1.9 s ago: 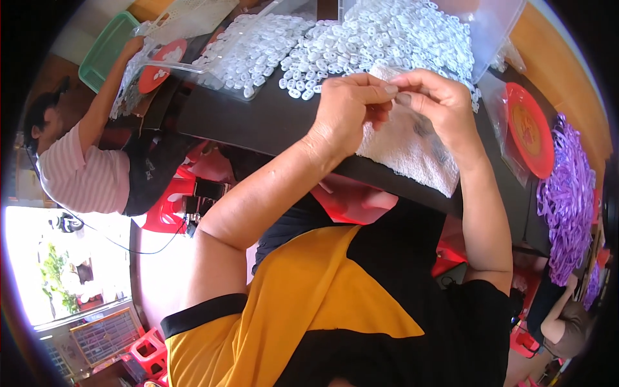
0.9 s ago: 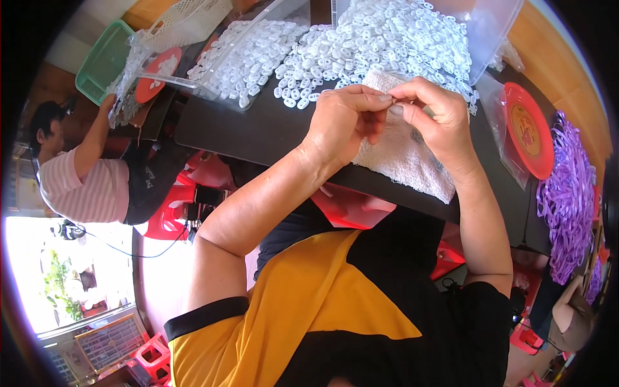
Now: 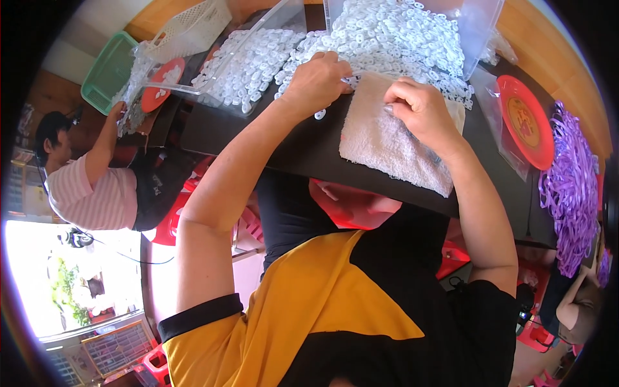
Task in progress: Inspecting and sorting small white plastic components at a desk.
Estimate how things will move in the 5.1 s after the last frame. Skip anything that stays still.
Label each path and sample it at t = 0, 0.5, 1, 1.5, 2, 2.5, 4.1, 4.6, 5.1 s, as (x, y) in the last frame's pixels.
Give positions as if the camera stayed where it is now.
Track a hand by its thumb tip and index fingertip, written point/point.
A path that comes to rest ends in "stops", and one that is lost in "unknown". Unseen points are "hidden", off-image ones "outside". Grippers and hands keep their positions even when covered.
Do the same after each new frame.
white oval plastic cord stopper: (348, 80) (364, 82) (395, 81) (404, 87) (398, 87) (395, 82) stops
left hand: (347, 86)/(344, 77) (367, 80)/(365, 85) (391, 81)/(391, 79) (402, 91)/(397, 85) (399, 93)/(395, 94) (391, 83)/(392, 87) (391, 85)/(391, 89) stops
right hand: (395, 104)/(394, 101) (400, 96)/(398, 92) (412, 76)/(408, 73) (410, 77)/(406, 74) (407, 84)/(406, 77) (402, 84)/(404, 80) (405, 83)/(405, 80) (397, 89)/(397, 89) (404, 83)/(403, 81)

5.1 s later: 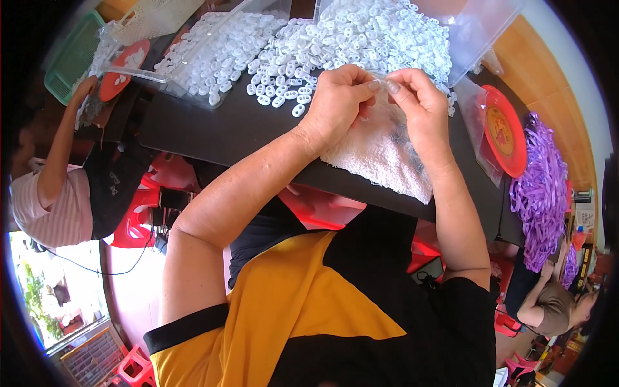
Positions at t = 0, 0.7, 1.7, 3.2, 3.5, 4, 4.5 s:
white oval plastic cord stopper: (381, 83) (378, 80) (379, 84) (369, 77) (371, 78) stops
right hand: (393, 85)/(392, 82) (391, 79)/(386, 77) (407, 51)/(404, 54) (401, 81)/(402, 79) (388, 87)/(387, 81) (390, 95)/(390, 91) (388, 96)/(392, 93)

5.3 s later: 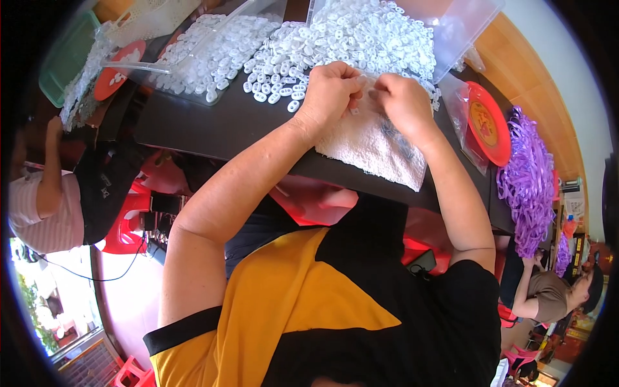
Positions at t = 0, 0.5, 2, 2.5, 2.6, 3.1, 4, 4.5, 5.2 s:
white oval plastic cord stopper: (364, 81) (369, 79) (371, 81) (379, 90) (379, 89) (377, 97) (368, 83) hidden hidden
left hand: (364, 80)/(362, 85) (368, 80)/(364, 86) (368, 85)/(365, 90) (388, 98)/(387, 85) (389, 100)/(386, 85) (389, 115)/(379, 93) (377, 93)/(368, 80) outside (346, 112)/(344, 106)
right hand: (375, 96)/(381, 91) (385, 77)/(381, 81) (376, 85)/(375, 93) (388, 86)/(385, 100) (388, 85)/(384, 99) (387, 90)/(380, 102) (382, 79)/(376, 92) (397, 72)/(395, 85) (387, 75)/(390, 87)

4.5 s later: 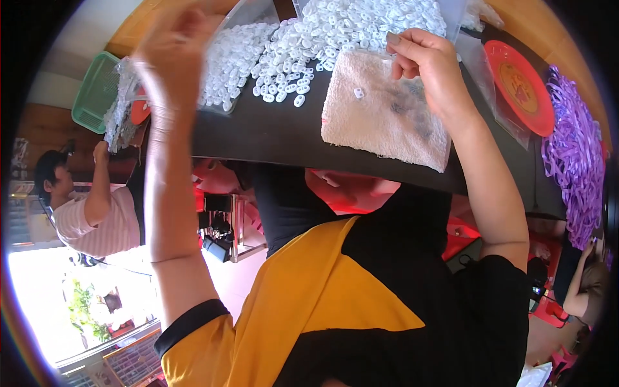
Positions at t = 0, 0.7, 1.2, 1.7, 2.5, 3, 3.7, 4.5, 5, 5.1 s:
white oval plastic cord stopper: (359, 93) (358, 82) (357, 74) (350, 67) (342, 74) (354, 56) (364, 64) stops
left hand: (210, 18)/(204, 10) (354, 95)/(351, 90) (355, 77)/(352, 75) (342, 67)/(349, 72) (327, 73)/(340, 82) (345, 51)/(351, 63) (362, 67)/(362, 72) stops
right hand: (389, 42)/(392, 56) (382, 48)/(390, 60) (368, 73)/(369, 80) (356, 70)/(364, 75) (350, 75)/(347, 67) (396, 41)/(393, 33) (402, 97)/(396, 94) (391, 79)/(389, 75) (389, 71)/(387, 65) (388, 70)/(386, 64)

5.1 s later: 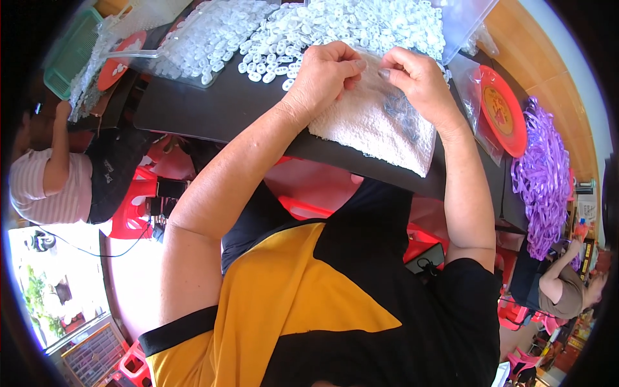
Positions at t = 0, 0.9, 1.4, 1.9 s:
right hand: (388, 73)/(387, 68) (388, 60)/(388, 58) stops

